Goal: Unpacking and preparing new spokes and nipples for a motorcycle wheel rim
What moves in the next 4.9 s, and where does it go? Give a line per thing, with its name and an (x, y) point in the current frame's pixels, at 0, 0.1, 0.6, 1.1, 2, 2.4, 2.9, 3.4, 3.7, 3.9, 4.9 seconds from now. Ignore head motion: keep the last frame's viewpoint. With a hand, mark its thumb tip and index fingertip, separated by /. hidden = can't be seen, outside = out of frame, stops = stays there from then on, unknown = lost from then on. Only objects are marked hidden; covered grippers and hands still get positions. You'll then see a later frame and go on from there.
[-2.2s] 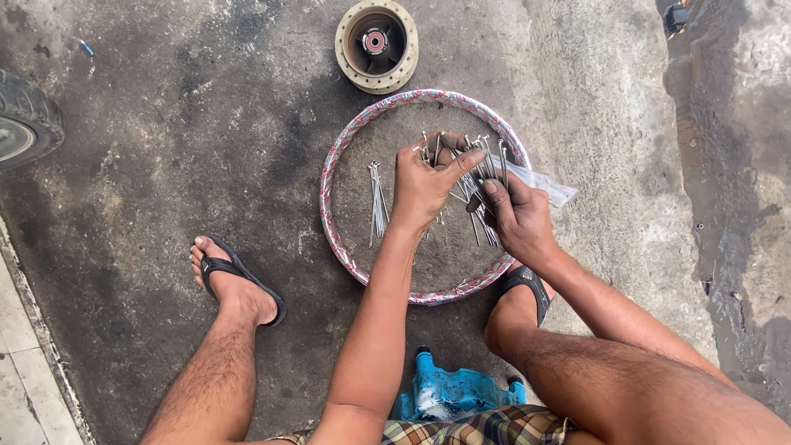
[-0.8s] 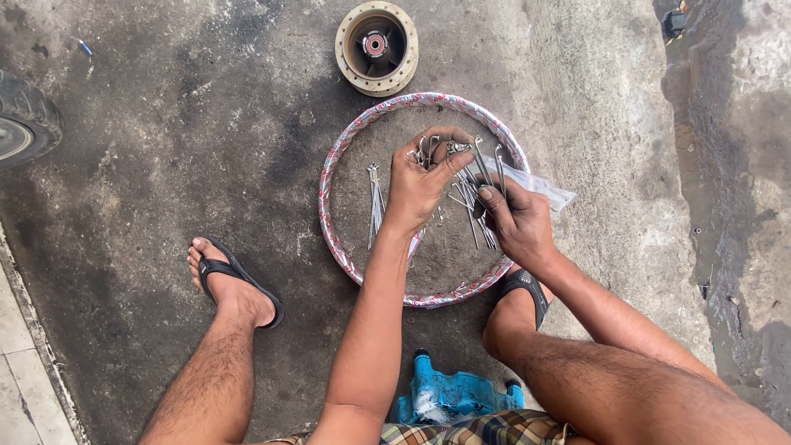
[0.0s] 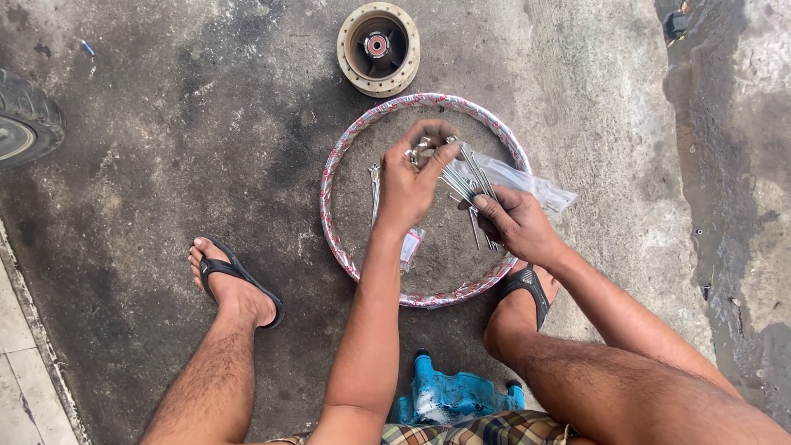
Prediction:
bunch of silver spokes: (471, 183) (470, 183) (467, 181) (476, 174) (482, 162) (488, 163) (497, 163) (502, 162) (502, 160) (500, 162) (487, 172)
handful of silver spokes: (418, 158) (414, 153) (410, 159) (349, 160) (446, 164) (444, 161) (442, 163) (431, 161) (432, 160) (431, 159) (442, 160)
left hand: (457, 146)/(454, 136) (452, 142)/(447, 130) (468, 150)/(454, 143) (299, 120)/(317, 118) (498, 173)/(480, 160) (492, 168)/(479, 157) (488, 162)/(475, 151) (491, 161)/(469, 151) (487, 161)/(469, 151) (487, 162)/(468, 150) (497, 167)/(481, 152)
right hand: (477, 197)/(479, 222) (480, 197)/(477, 219) (473, 200)/(468, 220) (482, 194)/(475, 196) (495, 184)/(485, 195) (506, 182)/(491, 177) (510, 185)/(498, 178) (513, 184)/(500, 178) (513, 181)/(500, 176) (512, 182)/(497, 177) (500, 189)/(490, 182)

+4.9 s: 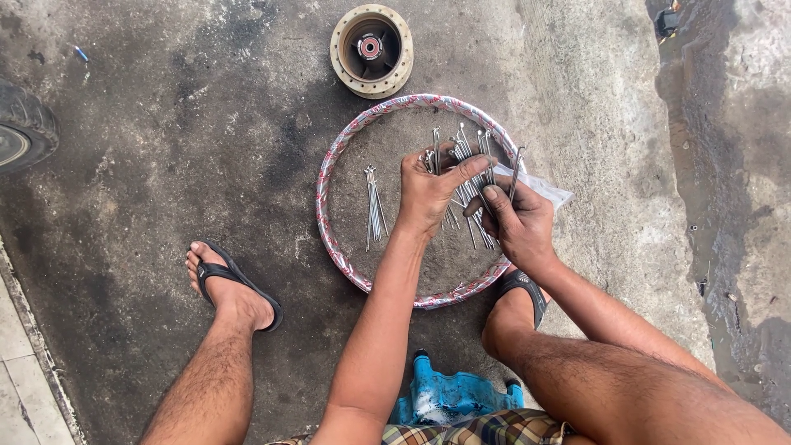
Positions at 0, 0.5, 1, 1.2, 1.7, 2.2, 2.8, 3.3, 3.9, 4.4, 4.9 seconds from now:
bunch of silver spokes: (480, 173) (478, 176) (479, 179) (479, 180) (479, 183) (478, 184) (462, 190) (461, 192) (452, 195) (493, 176) (493, 169)
handful of silver spokes: (435, 162) (436, 162) (435, 163) (434, 164) (434, 164) (434, 165) (409, 155) (414, 157) (397, 160) (359, 170) (457, 211)
left hand: (490, 168)/(473, 153) (491, 162)/(475, 147) (494, 165)/(475, 148) (491, 165)/(474, 149) (489, 169)/(472, 152) (487, 170)/(472, 155) (450, 148)/(450, 155) (460, 162)/(453, 159) (437, 143)/(436, 154) (315, 130)/(342, 144) (458, 208)/(452, 204)
right hand: (493, 190)/(483, 183) (501, 187)/(483, 187) (502, 187)/(482, 193) (505, 187)/(484, 193) (498, 189)/(485, 195) (496, 189)/(484, 200) (479, 198)/(475, 211) (473, 201)/(469, 217) (470, 206)/(470, 222) (513, 187)/(512, 196) (510, 182)/(505, 193)

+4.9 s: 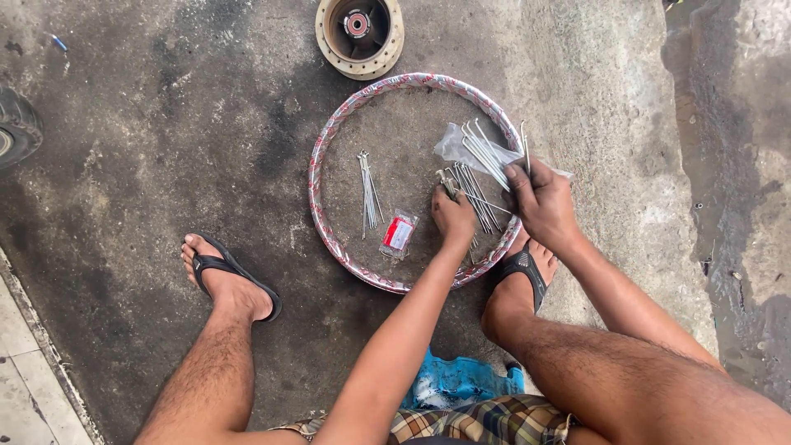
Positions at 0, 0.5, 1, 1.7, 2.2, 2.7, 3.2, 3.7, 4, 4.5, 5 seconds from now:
bunch of silver spokes: (489, 156) (470, 166) (472, 162) (488, 162) (483, 166) (486, 154) (505, 150) (480, 162) stops
small bundle of silver spokes: (370, 192) (370, 192) (370, 192) (365, 186) (366, 171) (476, 160) hidden hidden hidden hidden hidden
left hand: (458, 195)/(451, 190) (472, 199)/(454, 174) (467, 150)/(469, 135) (380, 191)/(365, 187) (377, 179)/(380, 182) (488, 158)/(480, 159) (431, 160)/(482, 147) (471, 162)/(461, 151) (467, 159)/(456, 149) (474, 157)/(456, 143) (480, 152)/(467, 146)
right hand: (508, 169)/(502, 180) (490, 181)/(487, 188) (481, 179)/(481, 177) (481, 174)/(485, 193) (478, 174)/(477, 188) (499, 149)/(483, 172) (482, 163)/(475, 169) (476, 178)/(463, 180) (478, 178)/(465, 178) (479, 173)/(468, 175) (481, 176)/(473, 184)

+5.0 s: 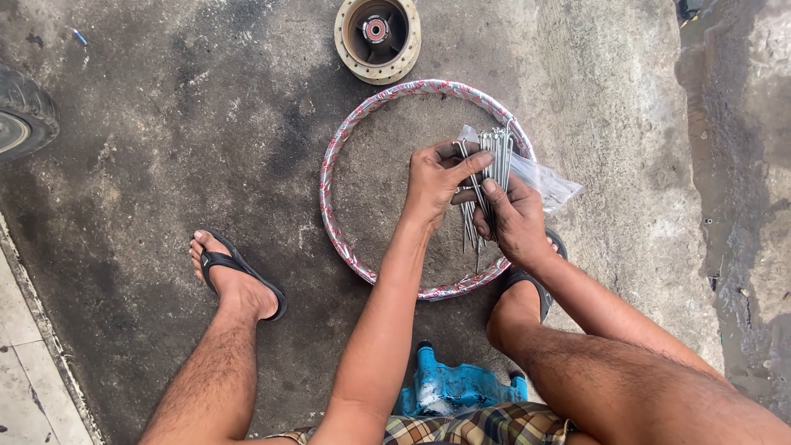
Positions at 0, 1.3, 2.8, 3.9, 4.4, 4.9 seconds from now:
bunch of silver spokes: (493, 167) (495, 170) (493, 170) (488, 174) (485, 176) (480, 179)

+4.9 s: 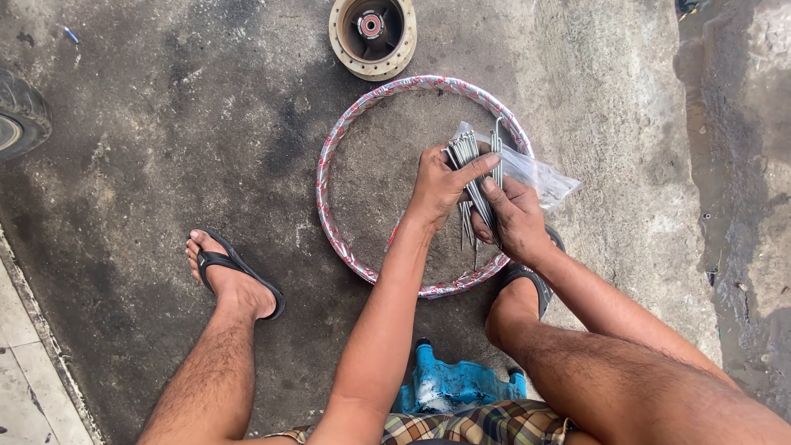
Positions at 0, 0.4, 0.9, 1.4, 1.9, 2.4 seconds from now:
bunch of silver spokes: (478, 174) (476, 175) (475, 170) (473, 170) (477, 170) (519, 155)
left hand: (497, 161)/(488, 153) (494, 158)/(487, 152) (496, 161)/(496, 154) (487, 165)/(501, 160) (503, 183)/(509, 160) (416, 132)/(481, 116)
right hand: (492, 179)/(482, 200) (496, 176)/(481, 198) (481, 180)/(473, 199) (469, 189)/(473, 209) (475, 195)/(472, 206) (490, 138)/(490, 162)

